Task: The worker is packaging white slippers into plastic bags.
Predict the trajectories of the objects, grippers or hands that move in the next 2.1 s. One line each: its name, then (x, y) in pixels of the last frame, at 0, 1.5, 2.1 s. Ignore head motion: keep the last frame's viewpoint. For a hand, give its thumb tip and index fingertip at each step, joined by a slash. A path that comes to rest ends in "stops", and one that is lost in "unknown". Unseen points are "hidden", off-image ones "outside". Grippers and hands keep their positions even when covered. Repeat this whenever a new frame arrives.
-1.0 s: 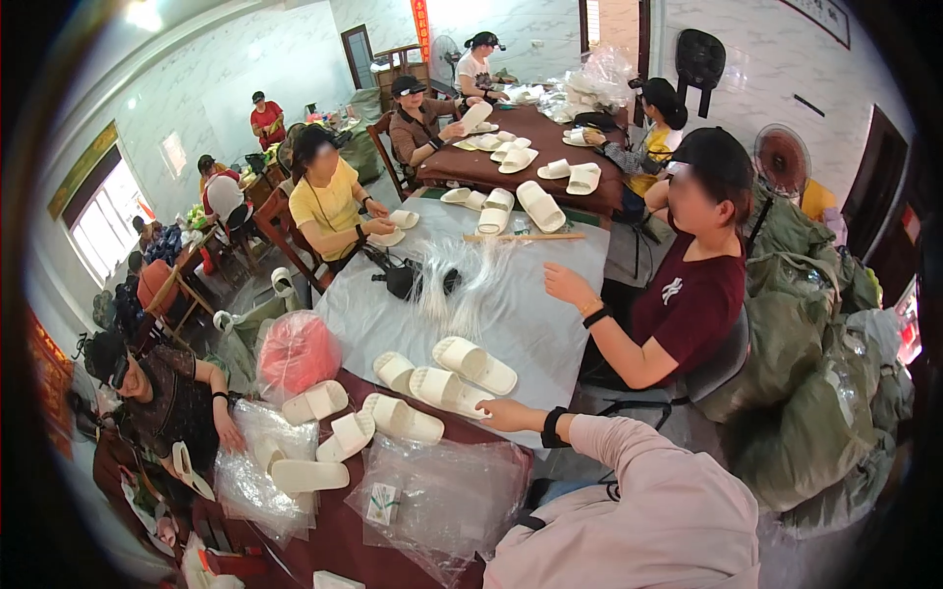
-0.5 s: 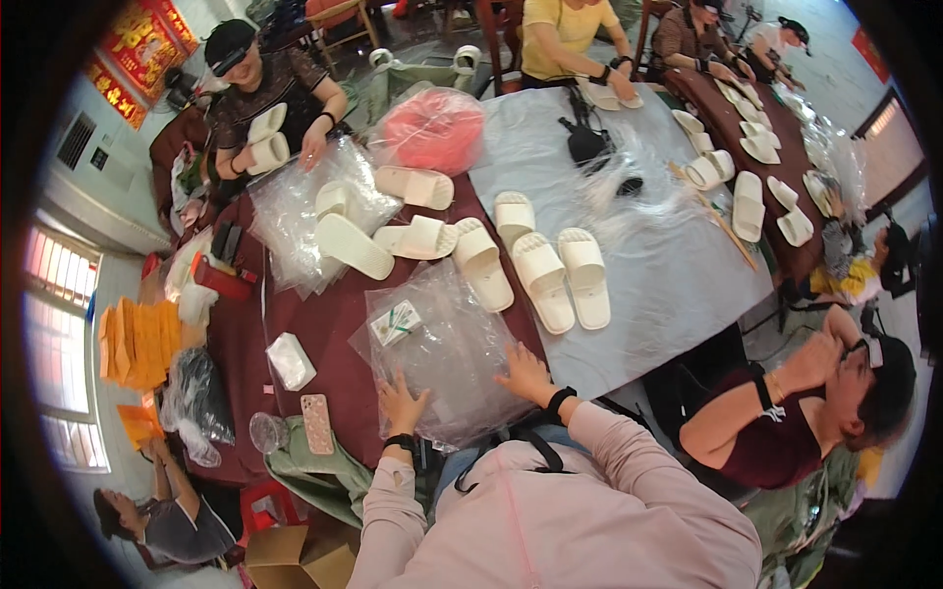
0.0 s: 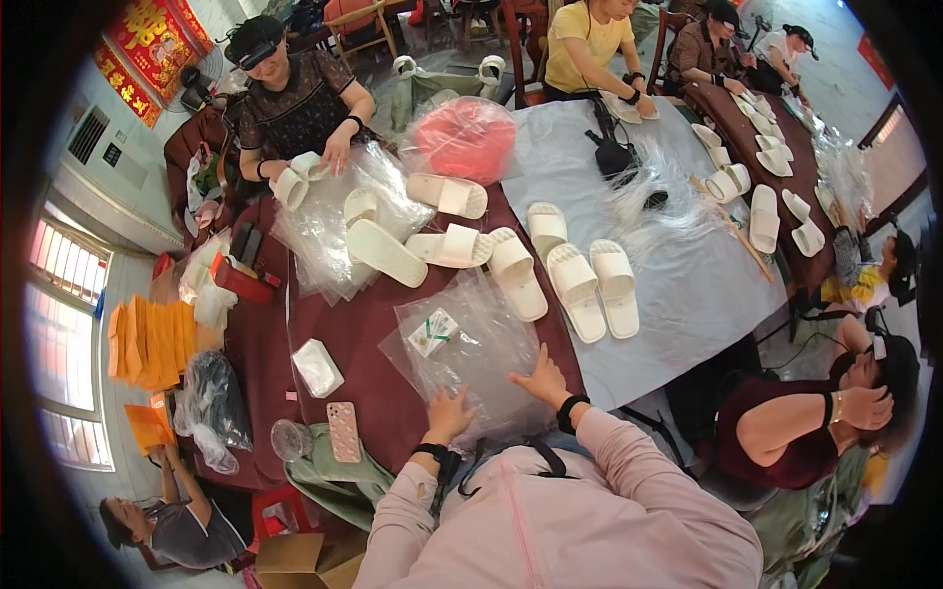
left hand: (475, 411)/(464, 384) (433, 367)/(415, 356) (439, 375)/(426, 360)
right hand: (516, 379)/(547, 343) (495, 374)/(496, 366) (537, 337)/(537, 336)

